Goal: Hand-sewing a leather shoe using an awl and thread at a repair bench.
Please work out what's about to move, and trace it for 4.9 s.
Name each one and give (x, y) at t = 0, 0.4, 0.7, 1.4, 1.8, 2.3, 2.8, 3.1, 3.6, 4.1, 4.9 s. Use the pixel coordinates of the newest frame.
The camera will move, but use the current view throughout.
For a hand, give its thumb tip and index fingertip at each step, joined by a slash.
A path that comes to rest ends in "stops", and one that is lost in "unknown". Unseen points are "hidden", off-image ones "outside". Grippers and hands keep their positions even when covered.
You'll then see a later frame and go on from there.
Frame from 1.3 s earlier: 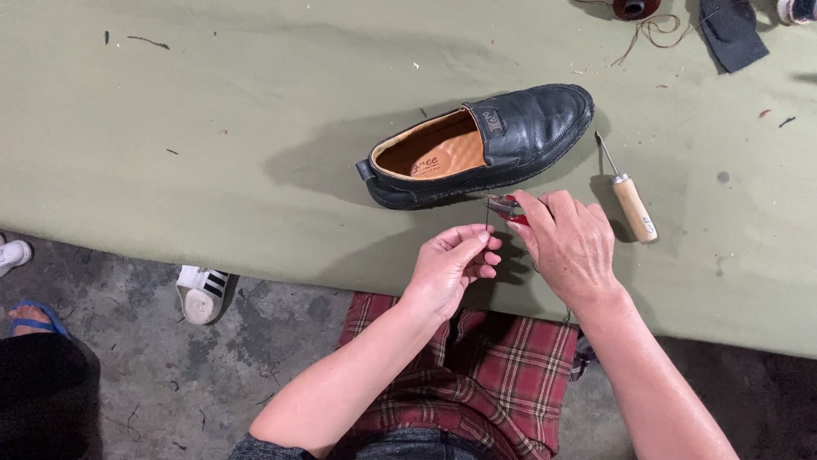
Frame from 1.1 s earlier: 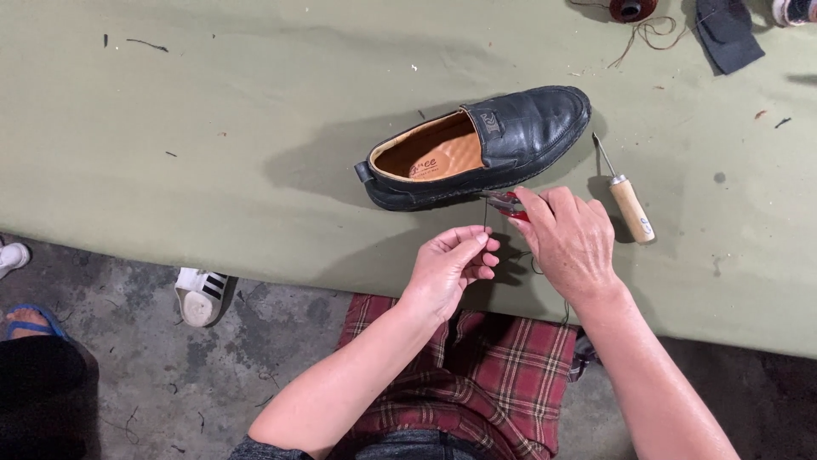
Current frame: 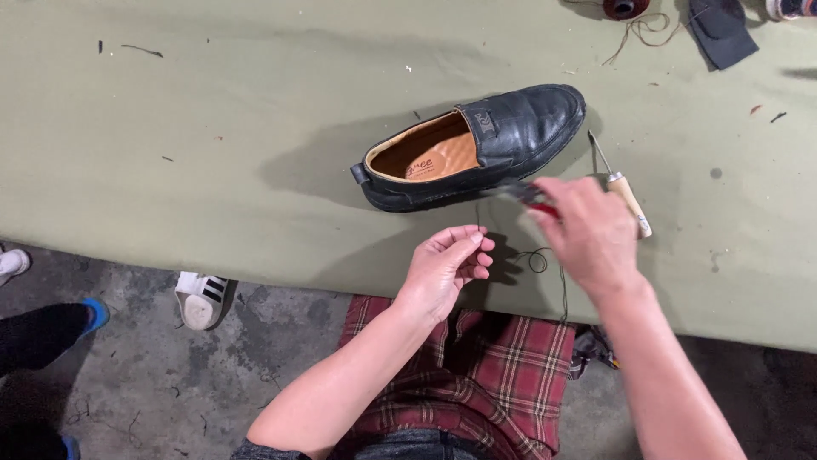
red thread snips: (536, 201) (655, 135) (660, 153) stops
length of black thread: (532, 259) (544, 249) (498, 229) (484, 296) (464, 259) (521, 284) (534, 276) (548, 281) (601, 298) (620, 286) (624, 292)
left hand: (480, 236)/(482, 230) (493, 253)/(498, 251) (491, 233)/(494, 225) (445, 230)/(448, 220) (231, 171)/(220, 167) (451, 255)/(455, 249) (475, 274)/(477, 262) (489, 320)/(491, 305) (470, 264)/(473, 264) (442, 246)/(442, 242) (447, 253)/(441, 226)
right hand: (534, 214)/(537, 180) (651, 148)/(665, 131) (496, 262)/(506, 211) (502, 290)/(495, 305) (683, 277)/(672, 274) (603, 268)/(623, 227) (493, 287)/(489, 280) (508, 275)/(509, 269) (492, 273)/(502, 242) (463, 270)/(464, 265) (452, 271)/(462, 266)

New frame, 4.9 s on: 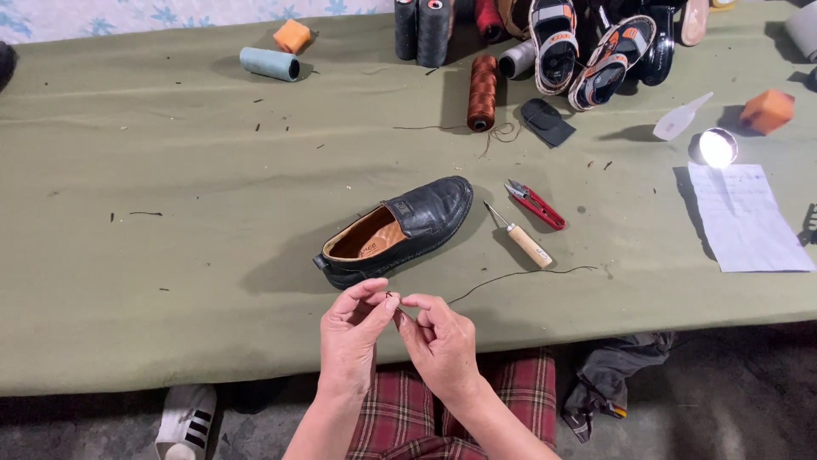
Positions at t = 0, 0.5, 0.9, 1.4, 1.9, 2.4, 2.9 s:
length of black thread: (495, 279) (485, 279) (485, 278) (473, 274) (469, 273) (468, 273) (433, 277)
left hand: (395, 302)/(386, 283) (400, 307)/(387, 275) (403, 306)/(392, 278) (420, 287)/(411, 256) (417, 293)/(399, 257) (413, 292)/(400, 260) (383, 308)/(355, 269)
right hand: (400, 314)/(406, 306) (409, 315)/(405, 301) (413, 315)/(413, 300) (432, 291)/(431, 286) (428, 283)/(423, 280) (439, 279)/(435, 278) (468, 265)/(478, 220)

